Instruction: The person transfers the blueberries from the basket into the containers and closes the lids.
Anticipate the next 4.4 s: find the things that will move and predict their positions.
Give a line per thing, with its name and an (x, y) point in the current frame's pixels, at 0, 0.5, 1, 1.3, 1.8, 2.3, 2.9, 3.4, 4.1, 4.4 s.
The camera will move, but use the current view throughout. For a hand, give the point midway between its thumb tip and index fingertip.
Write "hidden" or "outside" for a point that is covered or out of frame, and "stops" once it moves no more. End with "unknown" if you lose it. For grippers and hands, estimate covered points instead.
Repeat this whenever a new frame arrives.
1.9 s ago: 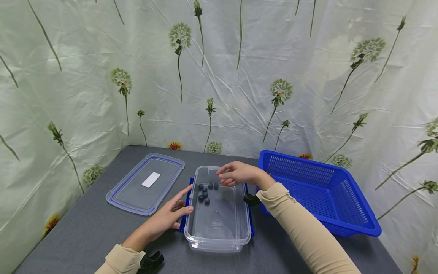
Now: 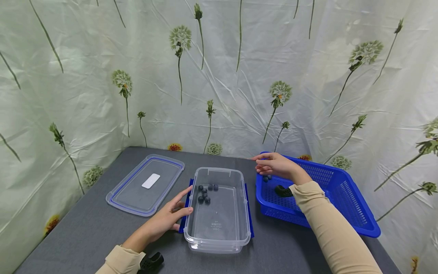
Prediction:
right hand: (253, 162) (267, 164) (272, 171) (269, 174) (265, 178) (262, 181) (263, 177) (265, 175) stops

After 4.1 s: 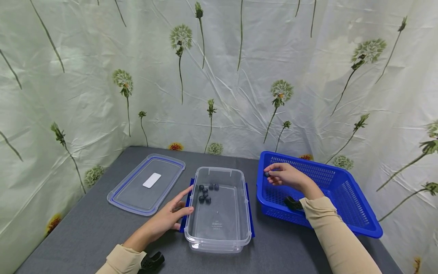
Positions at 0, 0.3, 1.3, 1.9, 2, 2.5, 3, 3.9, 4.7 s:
blueberry: (267, 174) (266, 174) (252, 174) (233, 176) (230, 177) (218, 182) (211, 192) stops
right hand: (265, 173) (264, 173) (249, 173) (230, 176) (228, 177) (215, 181) (207, 186) (216, 179) (236, 167)

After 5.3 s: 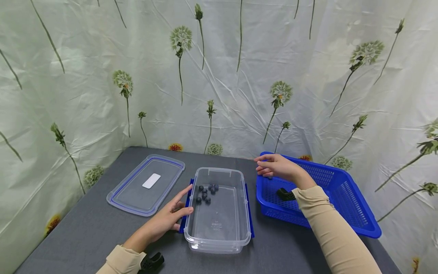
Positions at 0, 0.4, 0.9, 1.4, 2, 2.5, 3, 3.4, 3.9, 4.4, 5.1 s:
right hand: (255, 163) (263, 162) (269, 168) (269, 175) (267, 176) (266, 176) (266, 177) (266, 176) (268, 176) stops

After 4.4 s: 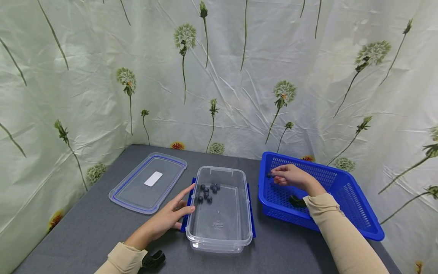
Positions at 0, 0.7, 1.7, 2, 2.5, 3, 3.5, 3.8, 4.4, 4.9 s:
blueberry: (272, 174) (270, 174) (260, 175) (249, 175) (231, 177) (220, 182) (217, 206) (235, 211) stops
right hand: (271, 174) (270, 173) (259, 174) (248, 175) (229, 176) (218, 180) (212, 183) (218, 179) (233, 169) (249, 163)

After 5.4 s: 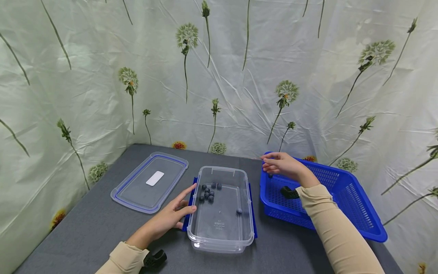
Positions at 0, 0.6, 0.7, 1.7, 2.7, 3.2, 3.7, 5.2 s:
blueberry: (270, 176) (270, 176) (270, 176) (271, 176) (271, 172) (270, 167) (268, 164) (223, 180)
right hand: (262, 160) (271, 162) (270, 163) (270, 175) (269, 172) (268, 168) (266, 164) (220, 179)

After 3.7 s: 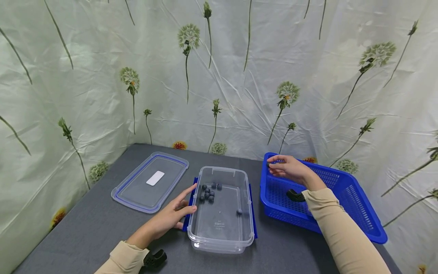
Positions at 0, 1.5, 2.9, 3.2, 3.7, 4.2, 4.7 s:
blueberry: (269, 165) (223, 180) (201, 214) stops
left hand: (193, 196) (193, 196) (159, 179) (148, 175) (127, 171) (116, 176) (115, 181)
right hand: (267, 165) (221, 179) (177, 179) (166, 180) (157, 185) (157, 189) (159, 189)

